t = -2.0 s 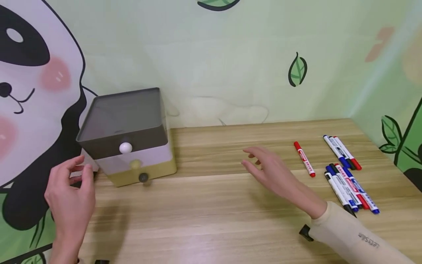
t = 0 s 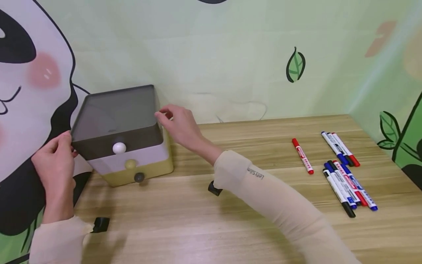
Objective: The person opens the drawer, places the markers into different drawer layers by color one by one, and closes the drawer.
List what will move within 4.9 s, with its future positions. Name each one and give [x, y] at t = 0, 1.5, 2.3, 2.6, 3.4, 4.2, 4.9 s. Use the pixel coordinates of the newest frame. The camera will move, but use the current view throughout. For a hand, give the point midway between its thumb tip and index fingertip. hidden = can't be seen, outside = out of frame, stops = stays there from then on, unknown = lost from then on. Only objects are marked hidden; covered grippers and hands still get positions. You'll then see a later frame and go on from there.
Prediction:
three-tier drawer organizer: [123, 134] [136, 134] [151, 135] [157, 135] [177, 132] [197, 130] [211, 129]
dark gray drawer with white knob: [119, 143] [133, 144] [150, 145] [155, 145] [176, 142] [197, 139] [212, 136]
left hand: [79, 132] [95, 132] [111, 131] [117, 130] [138, 126] [159, 122] [173, 119]
right hand: [159, 115] [176, 121] [187, 124] [191, 121] [209, 119] [228, 117] [241, 115]

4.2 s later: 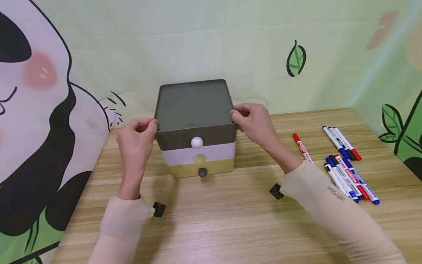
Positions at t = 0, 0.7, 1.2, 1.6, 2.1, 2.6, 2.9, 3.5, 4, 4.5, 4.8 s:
three-tier drawer organizer: [196, 128] [211, 127] [222, 124] [229, 123] [233, 122] [236, 122] [236, 122] [236, 122] [236, 122] [238, 123] [240, 123]
dark gray drawer with white knob: [196, 138] [212, 135] [224, 133] [231, 130] [236, 130] [240, 129] [240, 129] [240, 129] [240, 129] [243, 130] [246, 132]
left hand: [158, 121] [172, 118] [183, 116] [190, 114] [194, 112] [197, 113] [198, 113] [198, 113] [198, 113] [200, 114] [202, 115]
right hand: [227, 115] [241, 113] [252, 110] [258, 108] [262, 107] [265, 106] [268, 106] [262, 118] [236, 134] [236, 135] [240, 136]

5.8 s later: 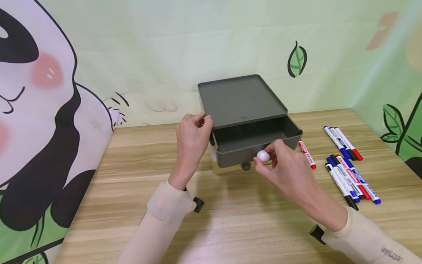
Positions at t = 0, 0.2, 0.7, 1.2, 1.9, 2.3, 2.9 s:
dark gray drawer with white knob: [256, 144] [258, 146] [262, 151] [265, 155] [264, 161] stops
right hand: [257, 156] [260, 161] [266, 171] [273, 183] [273, 195] [285, 182] [333, 139]

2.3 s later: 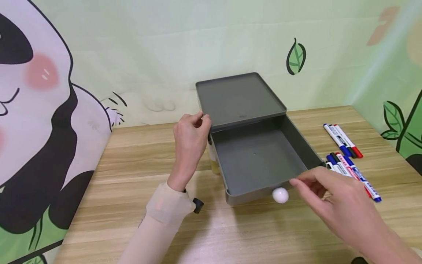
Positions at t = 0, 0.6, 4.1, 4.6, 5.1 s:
red-capped whiteboard marker: hidden hidden [316, 140] [328, 121] [329, 110]
right hand: [284, 181] [333, 137] [304, 138] [313, 122] [312, 110]

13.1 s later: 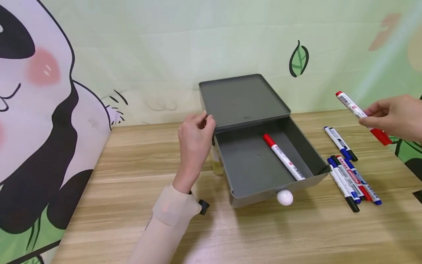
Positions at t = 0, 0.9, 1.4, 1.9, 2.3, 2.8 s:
red-capped whiteboard marker: [363, 118] [322, 124] [301, 128] [293, 135] [288, 141] [271, 160]
right hand: [350, 120] [308, 131] [288, 133] [282, 140] [278, 144] [282, 141]

